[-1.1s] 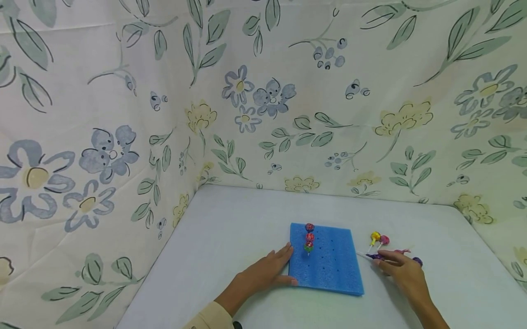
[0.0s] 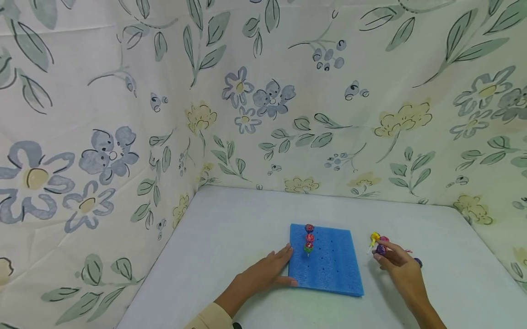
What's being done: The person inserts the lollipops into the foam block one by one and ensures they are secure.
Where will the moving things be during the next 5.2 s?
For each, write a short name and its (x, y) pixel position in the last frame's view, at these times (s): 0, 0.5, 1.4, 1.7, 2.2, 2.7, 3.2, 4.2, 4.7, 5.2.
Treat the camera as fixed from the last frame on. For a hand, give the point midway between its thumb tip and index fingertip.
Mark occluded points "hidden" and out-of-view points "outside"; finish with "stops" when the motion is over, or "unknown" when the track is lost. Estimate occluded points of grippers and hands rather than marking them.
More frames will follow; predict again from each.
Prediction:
dark red and purple lollipop: (380, 249) (377, 250) (361, 247) (351, 249) (337, 251) (325, 252) (316, 253) (310, 257) stops
right hand: (377, 251) (373, 255) (355, 255) (347, 257) (331, 260) (320, 260) (311, 263) (308, 267) (310, 265) (330, 258)

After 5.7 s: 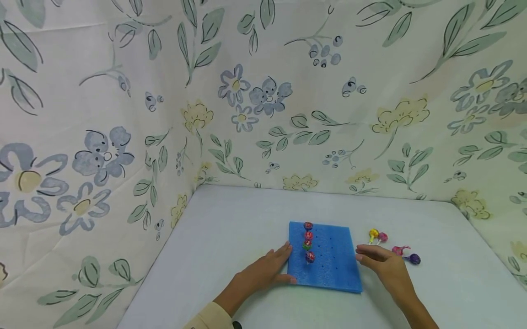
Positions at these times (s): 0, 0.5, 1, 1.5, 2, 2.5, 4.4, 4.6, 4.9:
dark purple lollipop: (414, 260) hidden hidden hidden (414, 259) (413, 258) (407, 249) (404, 249) (400, 248)
right hand: (356, 252) (379, 253) (396, 254) (409, 254) (418, 253) (417, 256) (407, 252) (404, 253) (402, 252)

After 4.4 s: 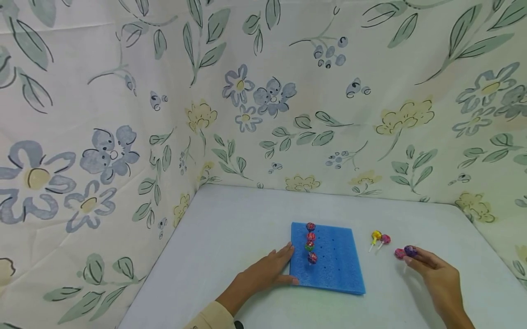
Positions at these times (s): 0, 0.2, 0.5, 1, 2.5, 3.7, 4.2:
dark purple lollipop: (410, 251) (407, 251) (404, 250) (401, 245) (357, 237) (332, 228) (325, 225)
right hand: (411, 254) (408, 255) (405, 254) (400, 253) (354, 242) (329, 234) (323, 231)

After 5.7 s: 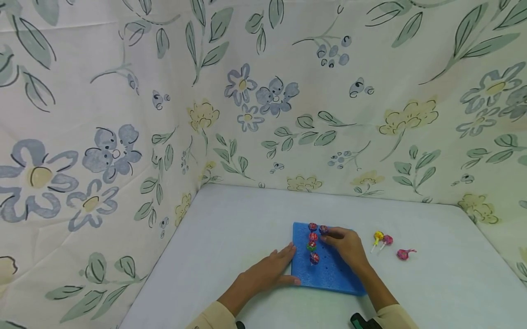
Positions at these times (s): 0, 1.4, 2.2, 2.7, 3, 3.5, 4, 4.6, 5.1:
pinkish red lollipop: (403, 254) (403, 254) (403, 254) (403, 254) (405, 254) (409, 257) (410, 262) (406, 261) (401, 251)
right hand: (324, 235) (366, 239) (391, 242) (402, 245) (405, 247) (410, 252) (411, 264) (410, 264) (404, 258)

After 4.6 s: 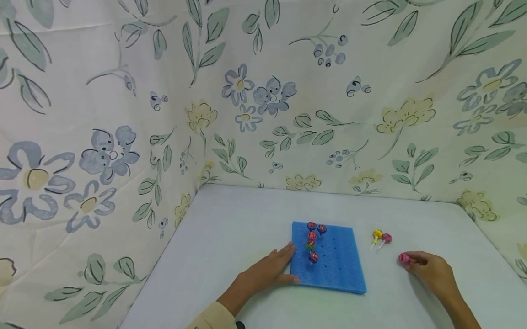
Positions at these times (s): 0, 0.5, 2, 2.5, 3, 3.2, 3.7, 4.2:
pinkish red lollipop: (404, 260) (400, 249) (368, 240) (351, 239) (337, 237) (333, 237) (327, 238) (323, 238)
right hand: (409, 262) (403, 256) (365, 246) (346, 244) (333, 242) (328, 242) (324, 243) (323, 245)

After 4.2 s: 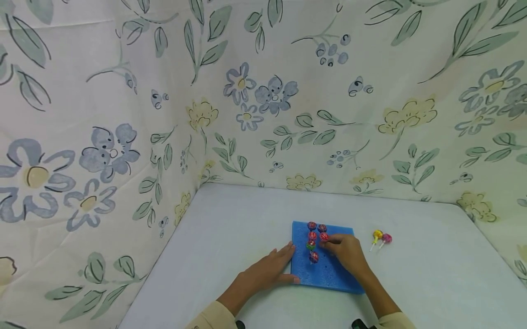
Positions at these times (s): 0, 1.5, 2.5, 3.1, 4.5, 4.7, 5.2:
magenta lollipop: (387, 239) hidden (387, 238) (387, 238) (388, 236) (386, 235) (379, 230)
right hand: (323, 245) (363, 238) (388, 235) (391, 236) (388, 235) (385, 234) (379, 237)

